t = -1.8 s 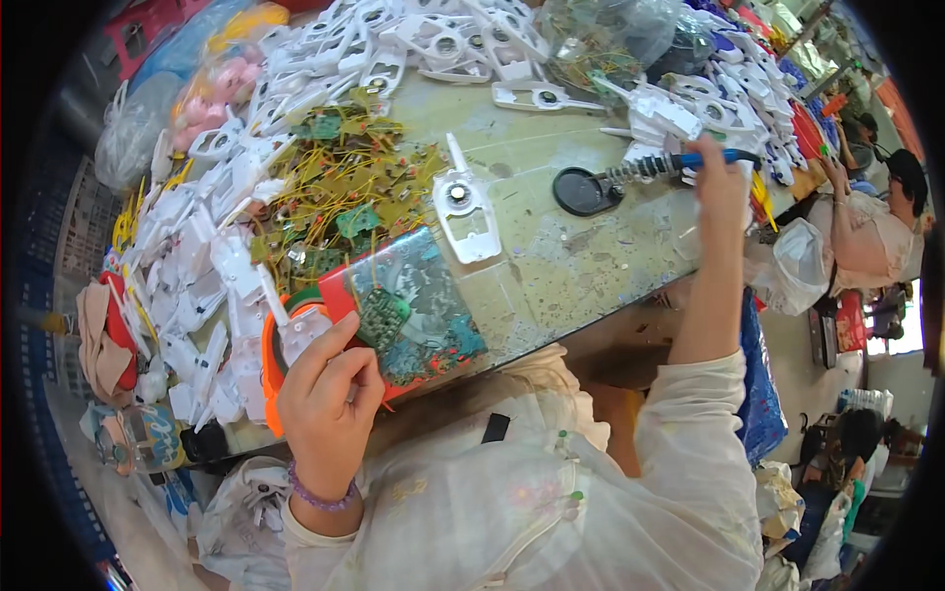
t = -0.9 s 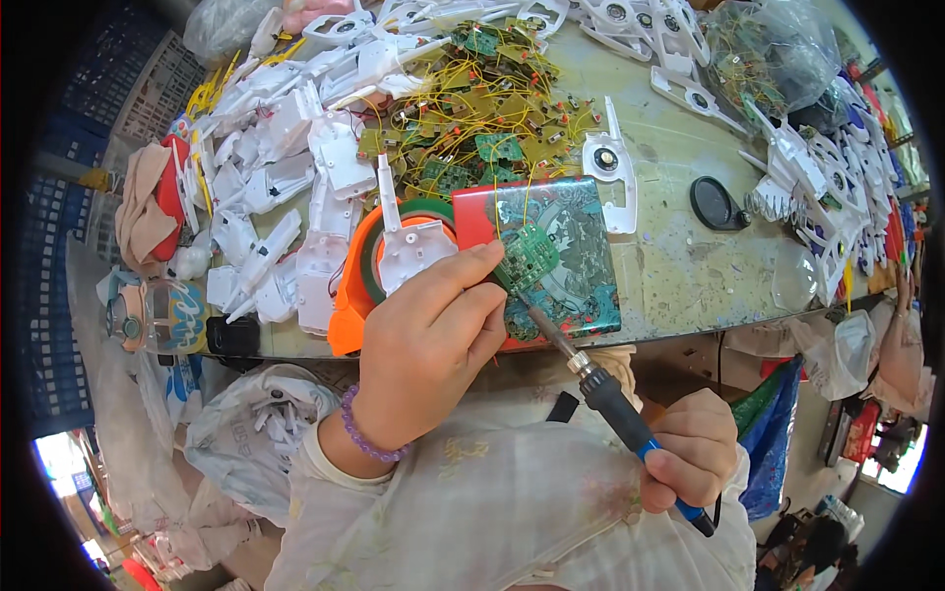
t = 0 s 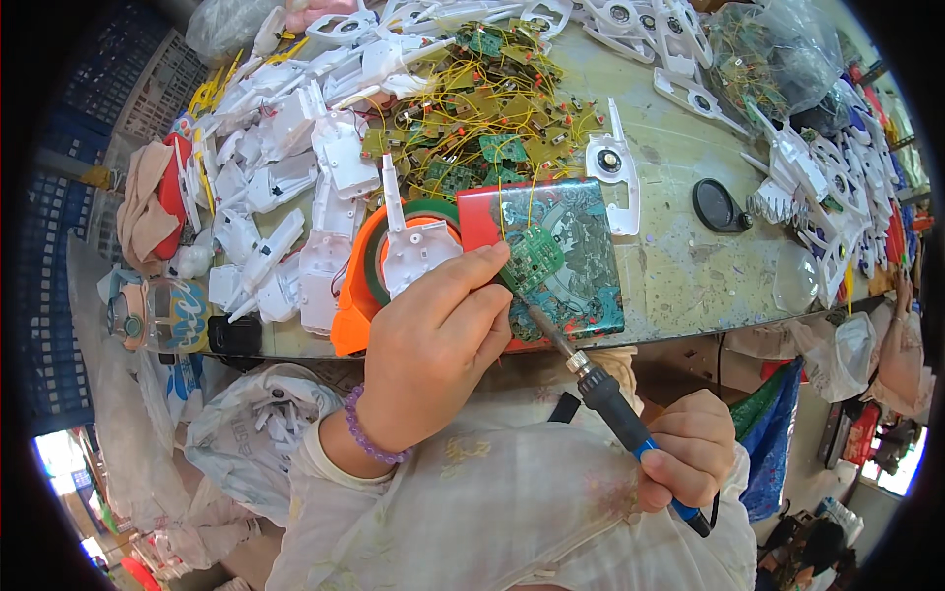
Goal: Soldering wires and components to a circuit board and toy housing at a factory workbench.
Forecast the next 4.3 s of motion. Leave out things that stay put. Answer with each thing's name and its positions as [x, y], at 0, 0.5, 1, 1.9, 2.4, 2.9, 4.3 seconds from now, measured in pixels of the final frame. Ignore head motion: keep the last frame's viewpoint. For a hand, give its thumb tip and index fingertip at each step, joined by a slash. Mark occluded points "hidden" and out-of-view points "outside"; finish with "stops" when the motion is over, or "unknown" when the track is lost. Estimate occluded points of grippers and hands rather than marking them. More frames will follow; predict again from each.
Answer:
blue and black soldering iron: [614, 409] [611, 409] [614, 412] [676, 340] [552, 186] [553, 195] [745, 312]
green circuit board with yellow wires: [532, 257] [530, 260] [529, 259] [526, 274] [523, 281] [520, 276] [535, 273]
white toy back housing: [419, 253] [419, 253] [419, 253] [419, 253] [423, 261] [424, 265] [419, 275]
left hand: [494, 312]/[498, 292] [494, 310]/[498, 293] [492, 312]/[496, 292] [437, 351]/[462, 337] [475, 334]/[478, 326] [490, 325]/[497, 309] [501, 318]/[497, 311]
right hand: [628, 503]/[650, 458] [625, 499]/[647, 459] [627, 505]/[650, 463] [731, 427]/[720, 393] [564, 282]/[567, 250] [558, 278]/[554, 257] [799, 445]/[770, 383]

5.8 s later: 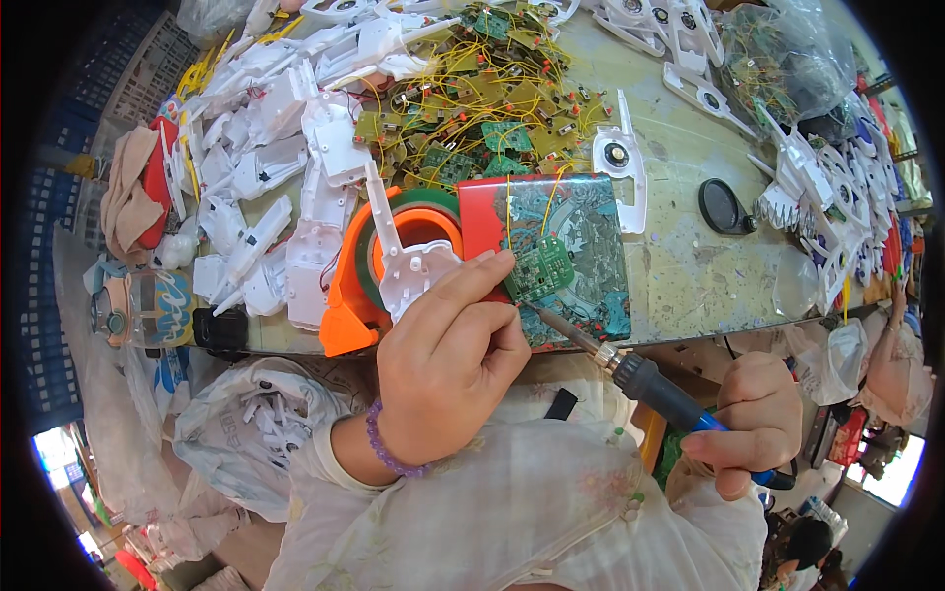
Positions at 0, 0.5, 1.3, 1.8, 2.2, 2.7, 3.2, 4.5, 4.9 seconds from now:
blue and black soldering iron: [661, 396] [673, 401] [676, 399] [670, 396] [681, 398] [702, 403] [862, 320] [818, 236] [818, 236]
green circuit board with yellow wires: [539, 270] [536, 270] [536, 271] [536, 271] [535, 271] [533, 272] [521, 258] [537, 259] [463, 272]
left hand: [503, 320]/[500, 316] [496, 316]/[499, 307] [498, 316]/[501, 308] [496, 315]/[499, 309] [496, 315]/[499, 309] [495, 314]/[498, 310] [490, 305]/[487, 303] [536, 293]/[546, 235] [456, 309]/[477, 232]
right hand: [712, 494]/[692, 452] [728, 502]/[699, 442] [728, 490]/[696, 435] [727, 480]/[693, 433] [734, 483]/[699, 432] [747, 488]/[714, 433] [883, 369]/[865, 344] [715, 287]/[717, 276] [552, 302]/[556, 174]

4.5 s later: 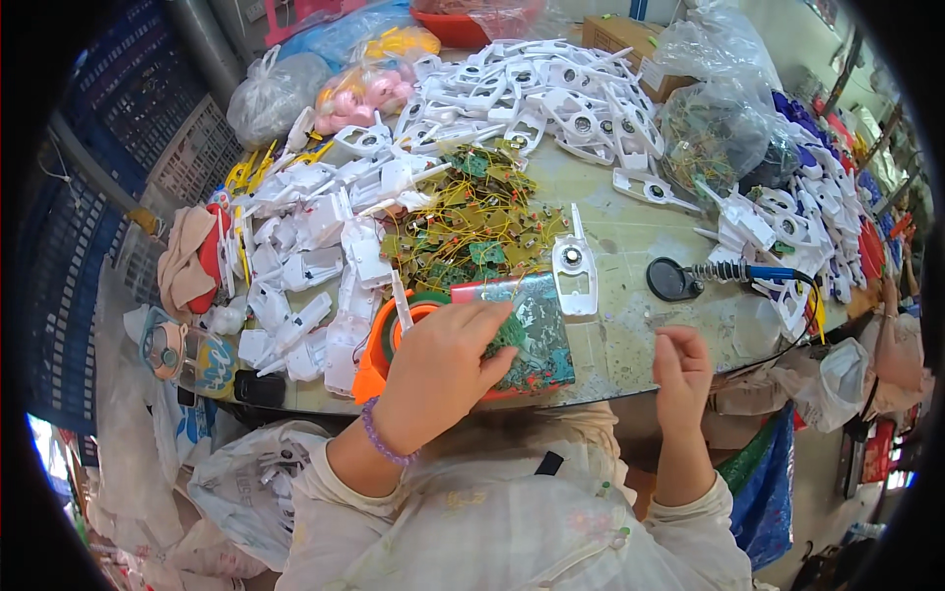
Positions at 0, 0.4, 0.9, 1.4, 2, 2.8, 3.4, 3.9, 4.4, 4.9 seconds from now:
blue and black soldering iron: [750, 272] [750, 272] [750, 272] [750, 272] [750, 272] [750, 272] [750, 272] [750, 272] [750, 272] [815, 301]
green circuit board with yellow wires: [506, 334] [453, 341] [434, 325] [422, 300] [432, 303] [443, 308] hidden hidden hidden hidden
white toy back housing: [408, 325] [408, 325] [408, 325] [437, 357] [425, 355] [416, 311] stops
white toy front housing with speaker: [574, 270] [574, 270] [574, 270] [574, 270] [574, 270] [576, 272] [518, 355] stops
left hand: [505, 356]/[508, 315] [448, 363]/[460, 312] [431, 353]/[431, 295] [457, 419]/[437, 357] [446, 341]/[445, 309] [463, 345]/[461, 334] [470, 351]/[469, 338] [485, 358]/[484, 353] stops
right hand: [657, 340]/[658, 331] [513, 358]/[505, 273] [514, 315]/[503, 295] [431, 259]/[415, 241] [458, 342]/[442, 323] [589, 323]/[583, 307] [562, 439]/[531, 417] [584, 412]/[584, 389] [775, 275]/[781, 268] [851, 300]/[850, 299]

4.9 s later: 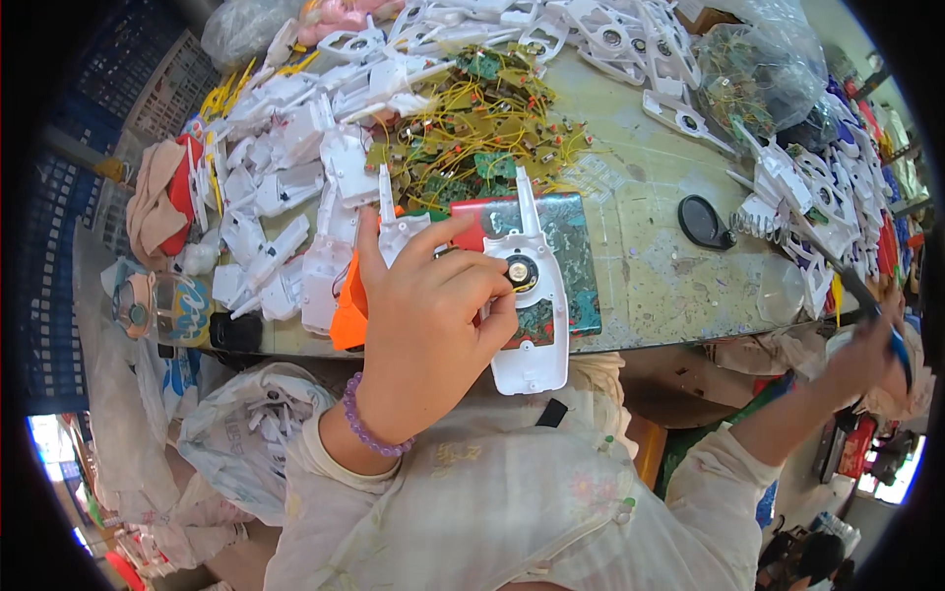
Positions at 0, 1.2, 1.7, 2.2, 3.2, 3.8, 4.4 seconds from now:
blue and black soldering iron: [856, 290] [632, 381] [630, 359] [629, 394] [721, 366] [710, 366] [687, 365]
left hand: [499, 293]/[494, 296] [495, 294]/[492, 296] [499, 295]/[491, 297] [495, 297]/[495, 296] [498, 300]/[496, 292] [497, 311]/[493, 309] [499, 308]/[494, 317]
right hand: [882, 299]/[880, 296] [669, 467]/[697, 410] [647, 392]/[690, 374] [636, 431]/[674, 416] [766, 395]/[763, 371] [738, 412]/[750, 378] [684, 428]/[708, 388]

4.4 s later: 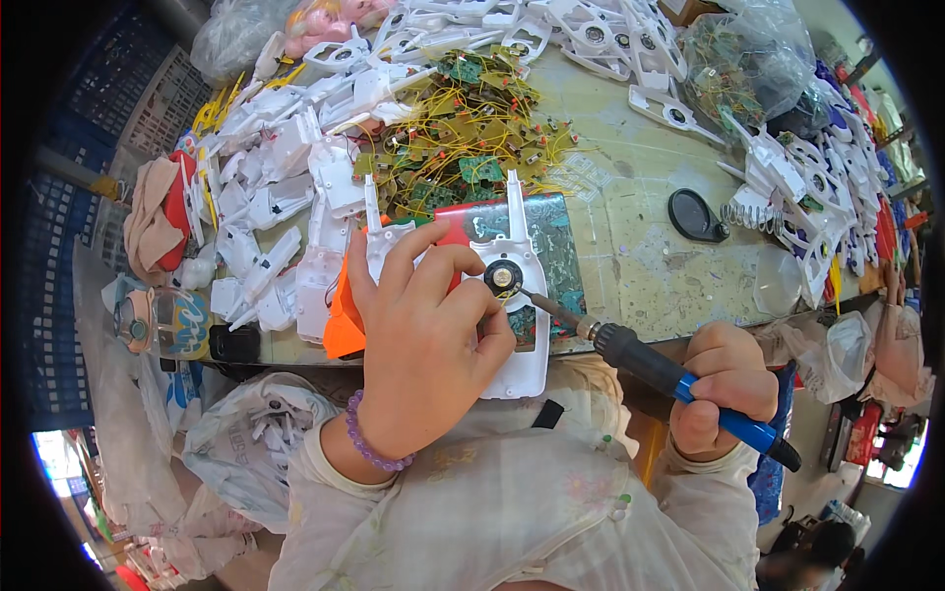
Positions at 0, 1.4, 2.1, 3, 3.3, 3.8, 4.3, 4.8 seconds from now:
blue and black soldering iron: [656, 369] [649, 363] [846, 300] [776, 216] stops
white toy back housing: [387, 245] [387, 245] [387, 245] [387, 245] [381, 254] [404, 269] [378, 363] hidden
white toy front housing with speaker: [508, 303] [508, 304] [505, 306] [411, 268] [399, 264] [411, 275] [333, 373] hidden
left hand: [485, 312]/[479, 322] [486, 311]/[477, 320] [475, 328]/[465, 313] [389, 314]/[354, 274] [392, 315]/[352, 292] [414, 313]/[337, 262] [349, 432]/[324, 352] [282, 424]/[271, 415]
right hand: [672, 428]/[697, 386] [664, 395]/[691, 374] [872, 321]/[860, 323] [651, 292]/[662, 282] [454, 162]/[462, 129] [358, 192]/[371, 184] [365, 357]/[348, 192] [666, 284]/[670, 265]

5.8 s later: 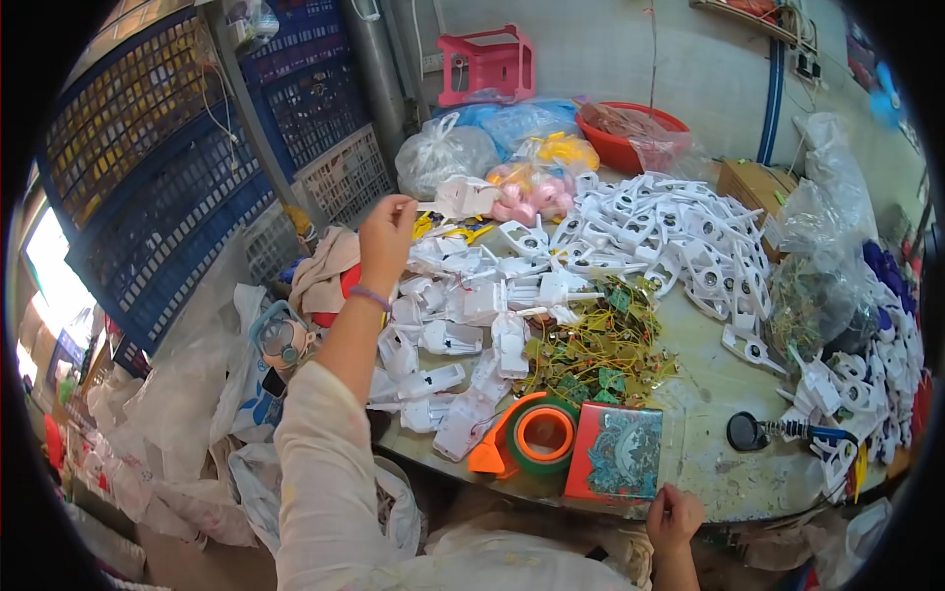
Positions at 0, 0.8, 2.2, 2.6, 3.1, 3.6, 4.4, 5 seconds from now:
white toy back housing: [462, 198] [544, 438] stops
white toy front housing with speaker: hidden hidden [636, 356] [708, 420] [670, 458] stops
green circuit board with yellow wires: hidden hidden hidden hidden hidden hidden [560, 285] [542, 306]
left hand: [412, 207]/[406, 203] [526, 362]/[520, 326] [602, 386]/[609, 341] [558, 343]/[564, 320] [597, 384]/[605, 370] [603, 379]/[606, 366] [550, 272]/[564, 275] [547, 318]/[551, 321]
right hand: [663, 491]/[667, 488] [698, 415]/[700, 403] [669, 306]/[649, 308] [711, 459]/[709, 446] [675, 506]/[687, 468] [672, 503]/[684, 471] [683, 466]/[691, 446] [650, 455]/[655, 436]

